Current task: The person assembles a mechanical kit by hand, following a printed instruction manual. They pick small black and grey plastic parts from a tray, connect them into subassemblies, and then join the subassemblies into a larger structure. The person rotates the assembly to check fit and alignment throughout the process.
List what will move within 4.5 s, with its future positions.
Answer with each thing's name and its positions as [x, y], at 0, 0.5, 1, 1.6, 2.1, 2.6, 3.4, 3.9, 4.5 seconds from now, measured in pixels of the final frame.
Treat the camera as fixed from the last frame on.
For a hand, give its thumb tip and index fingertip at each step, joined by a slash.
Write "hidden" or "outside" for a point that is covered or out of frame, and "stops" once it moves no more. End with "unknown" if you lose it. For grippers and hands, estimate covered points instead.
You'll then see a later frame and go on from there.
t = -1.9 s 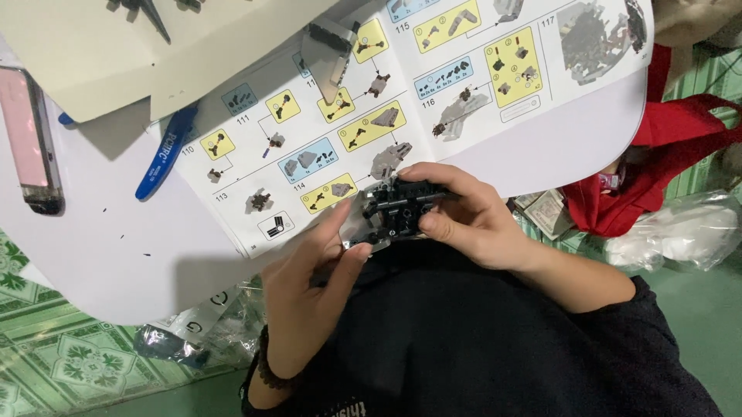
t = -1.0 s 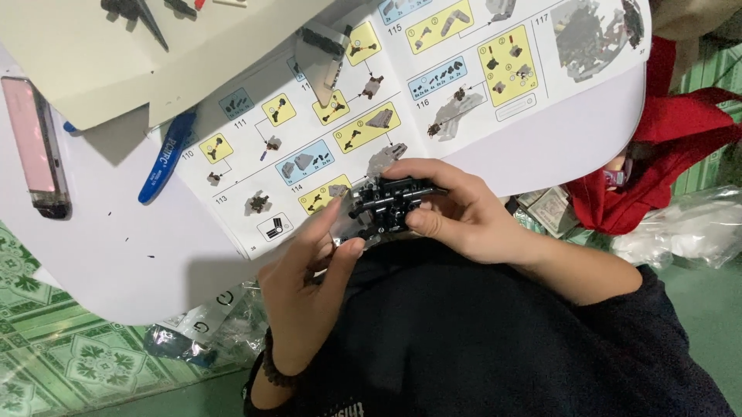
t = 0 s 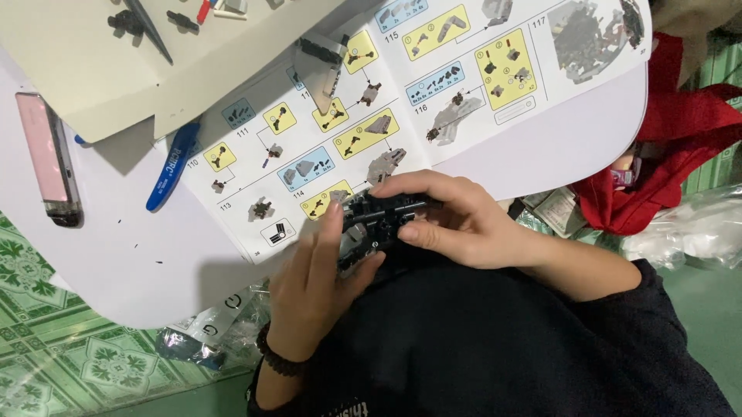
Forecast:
black and grey brick assembly: [373, 224] [373, 224] [369, 221] [366, 218] [323, 236] [275, 231] [292, 216] [297, 216] [310, 225]
grey wedge panel subassembly: [319, 70] [319, 70] [319, 70] [319, 70] [319, 70] [329, 96] [367, 189] [382, 198] [377, 207]
left hand: [373, 245]/[334, 206] [373, 239]/[333, 203] [354, 265]/[310, 199] [382, 267]/[319, 201] [354, 260]/[281, 215] [311, 246]/[224, 220] [330, 242]/[249, 188] [334, 243]/[251, 190] [342, 242]/[260, 213]
right hand: [404, 236]/[380, 192] [403, 235]/[378, 190] [404, 235]/[382, 181] [399, 231]/[374, 167] [379, 214]/[352, 157] [344, 92]/[336, 70] [382, 215]/[356, 165] [393, 221]/[371, 198] [390, 217]/[368, 192]

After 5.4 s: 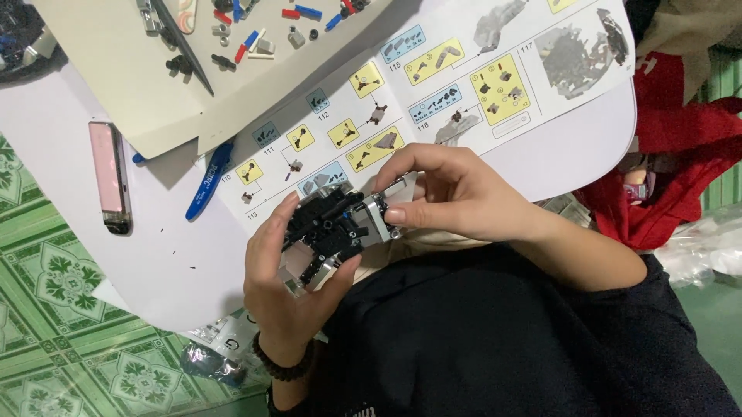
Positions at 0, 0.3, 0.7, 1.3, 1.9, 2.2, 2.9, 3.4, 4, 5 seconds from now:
black and grey brick assembly: [325, 232] [309, 228] [307, 228] [317, 229] [318, 229] [317, 227] [324, 231] [322, 225] [328, 224] [337, 225]
left hand: [357, 256]/[286, 203] [347, 252]/[281, 199] [345, 252]/[277, 199] [349, 251]/[284, 200] [349, 250]/[283, 201] [350, 244]/[271, 219] [352, 242]/[287, 231] [352, 239]/[286, 224] [356, 238]/[299, 227] [359, 241]/[311, 219]
right hand: [394, 220]/[380, 197] [393, 229]/[377, 203] [395, 232]/[373, 181] [392, 224]/[375, 183] [391, 221]/[379, 179] [397, 227]/[379, 155] [396, 228]/[369, 170] [397, 240]/[364, 188] [389, 231]/[368, 176] [384, 236]/[366, 187]

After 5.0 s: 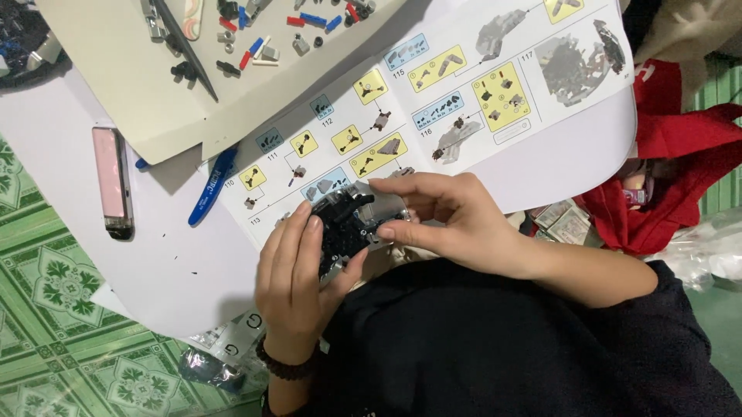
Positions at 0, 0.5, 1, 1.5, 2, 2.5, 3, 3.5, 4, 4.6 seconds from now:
black and grey brick assembly: [341, 227] [340, 222] [332, 233] [333, 237] [336, 233] [356, 216] [357, 235] [373, 235] [360, 238] [370, 243]
grey wedge panel subassembly: [384, 211] [388, 198] [377, 216] [377, 219] [380, 216] [404, 199] [407, 227] [421, 230] [408, 245] hidden
left hand: [362, 244]/[315, 221] [363, 265]/[275, 194] [333, 247]/[317, 218] [361, 254]/[326, 219] [362, 248]/[329, 213] [267, 256]/[290, 180] [261, 257]/[296, 172] [277, 248]/[311, 167] [250, 236]/[314, 168] [228, 261]/[277, 197]
right hand: [388, 238]/[370, 190] [388, 221]/[368, 167] [382, 244]/[351, 185] [390, 238]/[356, 198] [386, 234]/[356, 196] [389, 231]/[376, 181] [395, 260]/[378, 200] [396, 260]/[362, 202] [380, 267]/[352, 202] [377, 281]/[362, 204]

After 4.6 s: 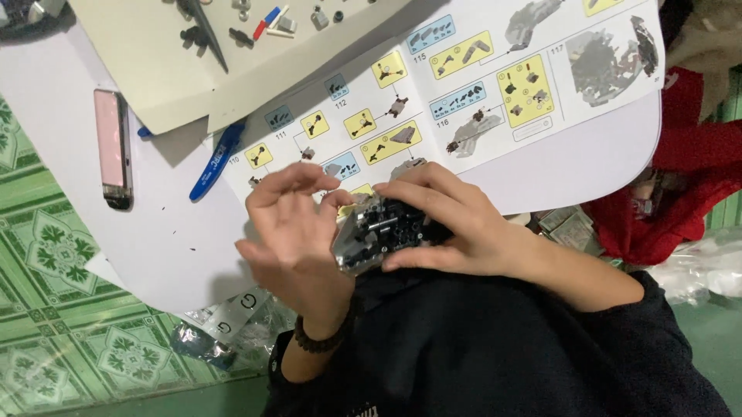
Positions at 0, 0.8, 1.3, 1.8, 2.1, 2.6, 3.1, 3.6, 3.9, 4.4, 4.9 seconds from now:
black and grey brick assembly: [385, 229] [408, 234] [403, 243] [403, 245] [402, 243] [403, 242] [397, 236] [394, 232] [394, 230] [411, 243] [374, 209]
left hand: [241, 236]/[293, 175] [390, 333]/[374, 189] [412, 279]/[374, 232] [411, 275]/[369, 242] [410, 270]/[370, 244] [407, 290]/[379, 235] [406, 262]/[374, 218] [398, 272]/[355, 203] [414, 285]/[324, 195] [368, 249]/[362, 178] [342, 242]/[310, 187]
right hand: [389, 269]/[380, 189] [410, 251]/[413, 178] [420, 254]/[411, 187] [417, 259]/[413, 192] [413, 257]/[414, 187] [418, 255]/[411, 189] [413, 244]/[409, 181] [408, 249]/[401, 179] [411, 243]/[409, 185] [431, 268]/[440, 193] [471, 194]/[438, 126]

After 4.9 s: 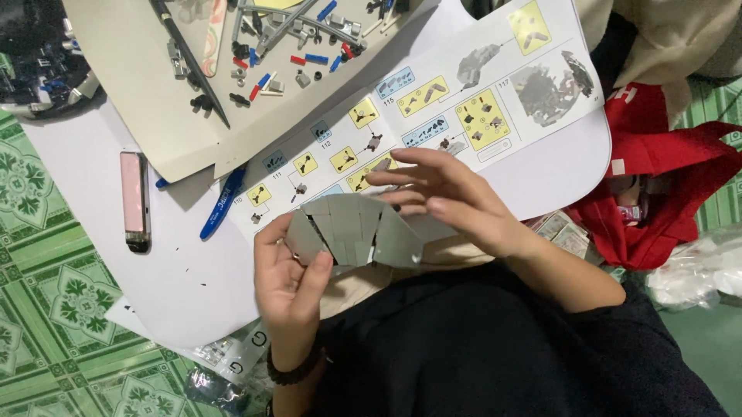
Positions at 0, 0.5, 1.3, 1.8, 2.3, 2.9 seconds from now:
black and grey brick assembly: [351, 229] [357, 219] [358, 220] [358, 225] [362, 233] [365, 245]
grey wedge panel subassembly: [306, 235] [324, 238] [331, 241] [329, 248] [332, 262] [335, 274]
left hand: [324, 260]/[295, 215] [313, 244]/[297, 200] [325, 239]/[316, 206] [365, 270]/[325, 198] [368, 276]/[325, 214] [376, 287]/[328, 228]
right hand: [427, 208]/[394, 155] [403, 212]/[375, 185] [398, 210]/[374, 189] [399, 256]/[372, 171] [390, 261]/[370, 186] [395, 272]/[379, 204]

